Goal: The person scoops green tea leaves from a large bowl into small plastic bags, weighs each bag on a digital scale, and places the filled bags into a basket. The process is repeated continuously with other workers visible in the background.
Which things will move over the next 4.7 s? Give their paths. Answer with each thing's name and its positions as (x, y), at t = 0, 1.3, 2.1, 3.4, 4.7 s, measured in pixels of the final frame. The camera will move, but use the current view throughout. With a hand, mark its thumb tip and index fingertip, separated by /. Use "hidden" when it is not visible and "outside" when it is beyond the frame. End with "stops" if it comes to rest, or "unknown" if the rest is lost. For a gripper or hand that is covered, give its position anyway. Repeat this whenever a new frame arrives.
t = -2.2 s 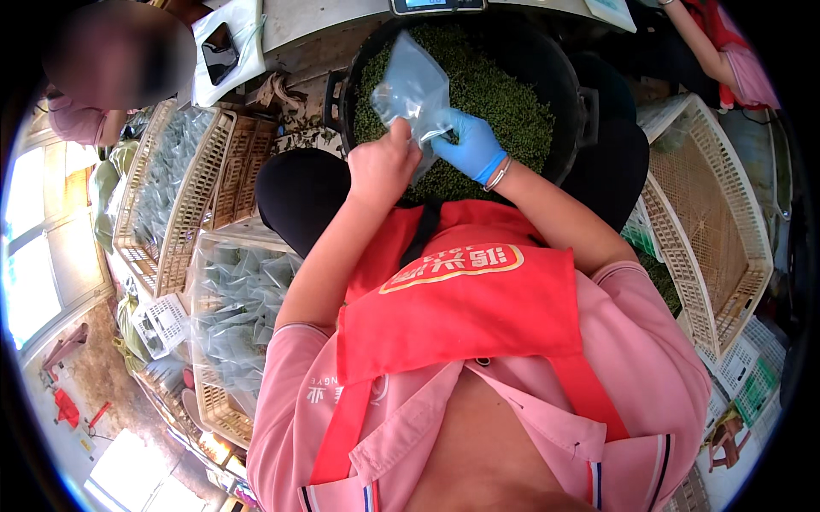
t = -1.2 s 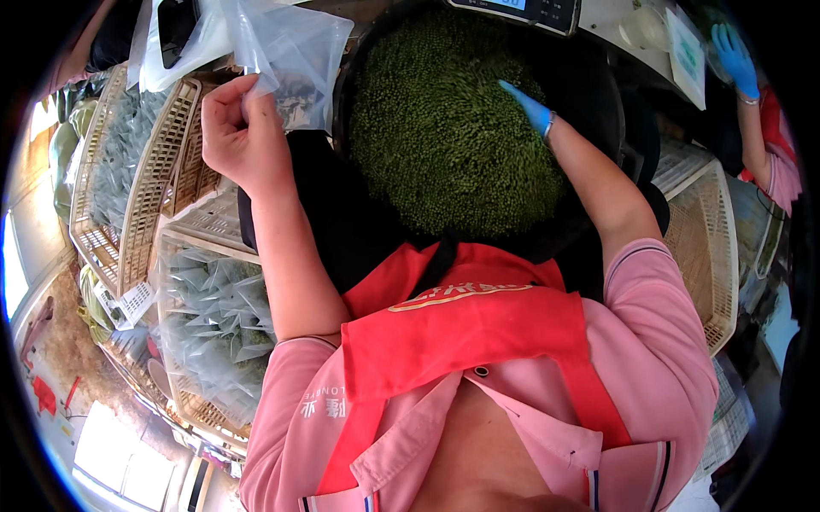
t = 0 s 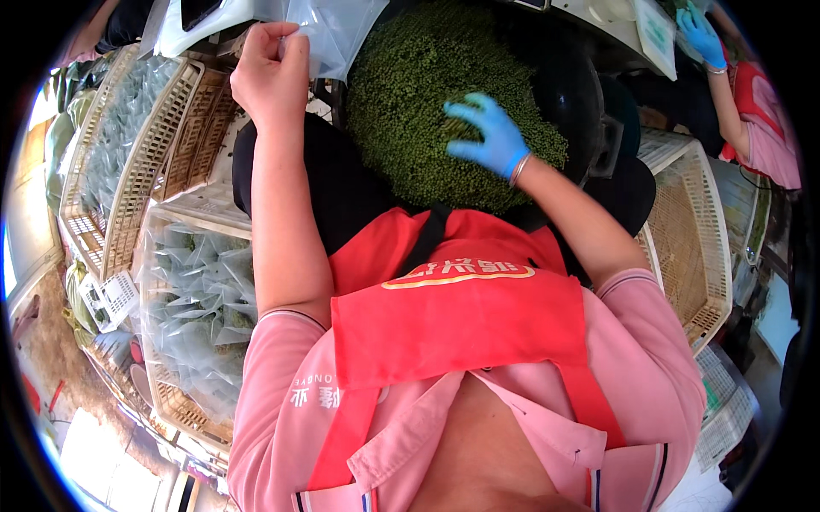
clear plastic bag: (333, 32) (353, 36) (359, 38) (344, 22) (350, 32)
left hand: (298, 37)/(294, 31) (304, 39)/(302, 32) (311, 37)/(306, 30) (314, 41)/(309, 37) (315, 40)/(311, 36)
right hand: (452, 152)/(447, 111) (476, 103)/(484, 80) (487, 111)/(480, 98) unknown

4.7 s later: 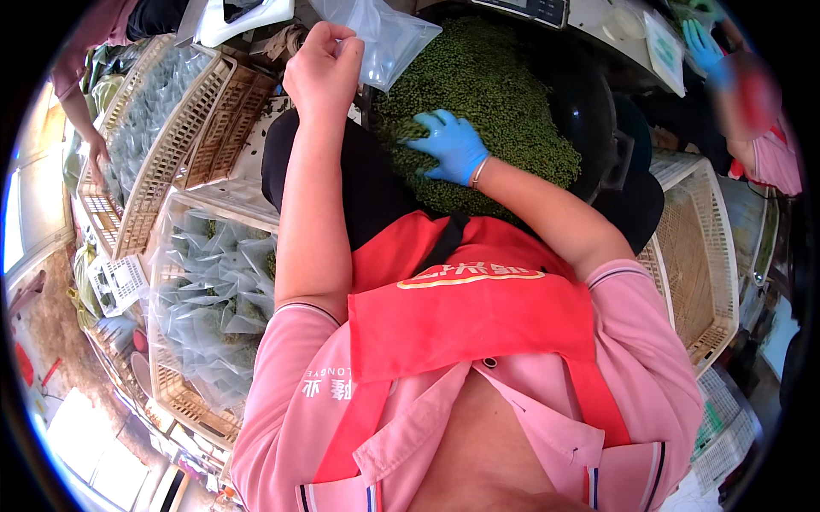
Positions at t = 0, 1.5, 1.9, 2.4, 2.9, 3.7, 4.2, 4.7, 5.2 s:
clear plastic bag: (384, 38) (476, 89) (480, 62) (415, 39) (416, 45) (387, 38) (410, 41) (437, 56) (434, 60)
left hand: (352, 43)/(348, 40) (477, 51)/(470, 52) (441, 19)/(436, 12) outside outside (313, 2)/outside outside/(354, 0) outside/(387, 4) outside/(390, 6)
right hand: (425, 166)/(406, 135) (531, 83)/(532, 48) (514, 45)/(511, 27) (417, 172)/(389, 150) (510, 143)/(491, 108) (511, 136)/(501, 102) (434, 103)/(426, 83) (515, 127)/(518, 99) (480, 87)/(481, 65)

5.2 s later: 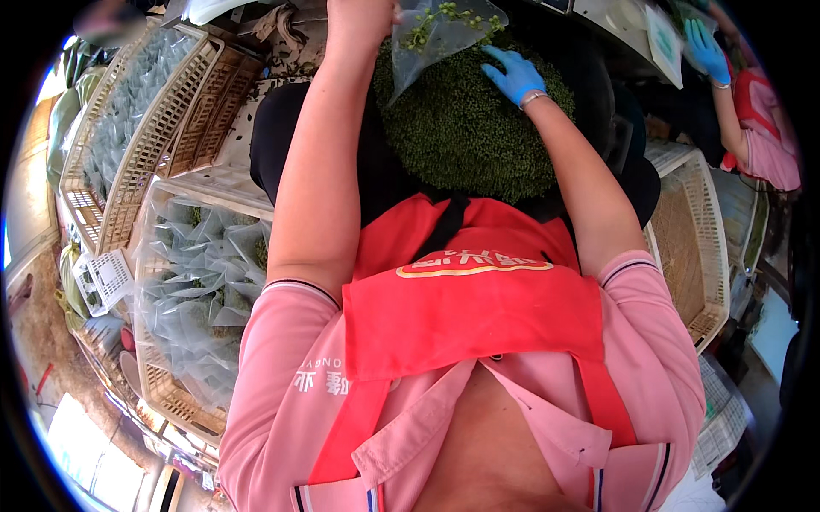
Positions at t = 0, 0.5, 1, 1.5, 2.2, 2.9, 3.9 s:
clear plastic bag: (437, 36) (451, 43) (469, 65) (472, 68) (460, 72) (419, 70) (433, 52)
handful of green sprigs: hidden (503, 106) (561, 77) (526, 87) hidden hidden hidden
left hand: outside outside (472, 18)/(458, 23) (470, 16)/(451, 25) (430, 25)/(415, 18) (428, 14)/(410, 12) (413, 5)/(410, 6)
right hand: (477, 69)/(477, 46) (499, 102)/(497, 90) (573, 58)/(552, 47) (524, 15)/outside (486, 91)/(476, 59) (474, 151)/(462, 123) (509, 70)/(504, 60)

